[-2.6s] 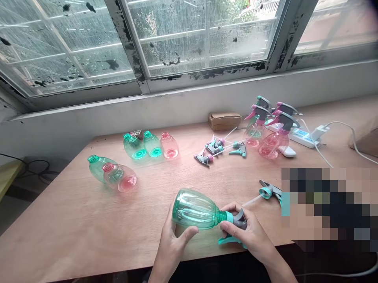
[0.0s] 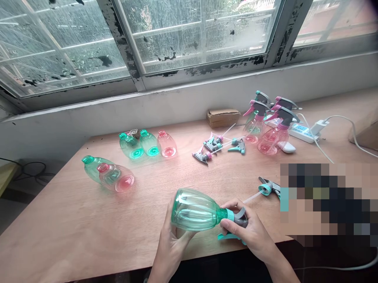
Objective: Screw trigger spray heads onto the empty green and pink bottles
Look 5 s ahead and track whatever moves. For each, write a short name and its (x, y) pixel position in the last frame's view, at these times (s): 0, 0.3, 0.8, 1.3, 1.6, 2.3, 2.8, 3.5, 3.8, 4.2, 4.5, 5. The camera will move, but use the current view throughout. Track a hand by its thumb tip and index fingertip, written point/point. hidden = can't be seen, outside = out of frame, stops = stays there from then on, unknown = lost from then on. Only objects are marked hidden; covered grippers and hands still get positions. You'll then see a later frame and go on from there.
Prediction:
left hand: (199, 226)/(179, 194) (194, 224)/(178, 195) (197, 223)/(181, 193) (195, 221)/(183, 195) (199, 227)/(183, 196) (193, 219)/(177, 192) (197, 222)/(182, 194) (198, 222)/(181, 195) (195, 221)/(177, 194) (196, 219)/(178, 195) (196, 218)/(180, 196) (187, 215)/(181, 199)

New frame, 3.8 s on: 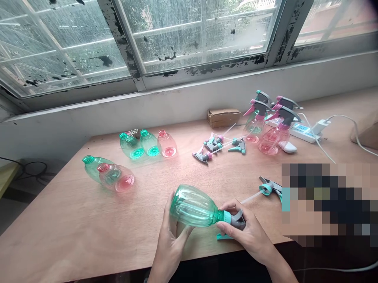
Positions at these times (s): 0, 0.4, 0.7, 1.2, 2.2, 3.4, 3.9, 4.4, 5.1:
left hand: (195, 221)/(177, 194) (196, 219)/(178, 194) (196, 218)/(180, 196) (187, 214)/(181, 199) (198, 227)/(181, 195) (197, 227)/(178, 194) (199, 226)/(180, 194) (200, 227)/(180, 194) (199, 230)/(178, 195)

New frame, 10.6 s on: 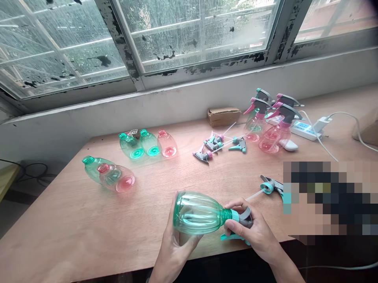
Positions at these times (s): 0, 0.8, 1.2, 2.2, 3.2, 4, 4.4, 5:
left hand: (200, 228)/(178, 194) (199, 227)/(181, 196) (198, 225)/(184, 196) (199, 228)/(182, 196) (197, 227)/(181, 194) (195, 225)/(184, 195) (196, 221)/(184, 194) (199, 224)/(181, 196)

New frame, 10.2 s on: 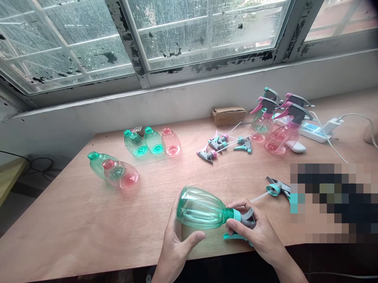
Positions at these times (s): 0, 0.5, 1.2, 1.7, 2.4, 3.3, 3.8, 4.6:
grey and teal trigger spray head: (245, 222) (246, 222) (244, 224) (243, 223) (242, 223) (243, 223) (238, 222) (236, 217)
left hand: (201, 226)/(182, 192) (201, 226)/(183, 192) (202, 228)/(186, 193) (199, 231)/(186, 195) (200, 229)/(187, 193) (201, 228)/(184, 191) (195, 224)/(184, 193) (190, 215)/(182, 193)
right hand: (227, 219)/(229, 212) (228, 219)/(229, 211) (228, 219)/(227, 211) (228, 218)/(225, 211) (226, 219)/(224, 212) (227, 216)/(226, 209) (223, 213)/(222, 210) (220, 211)/(220, 208)

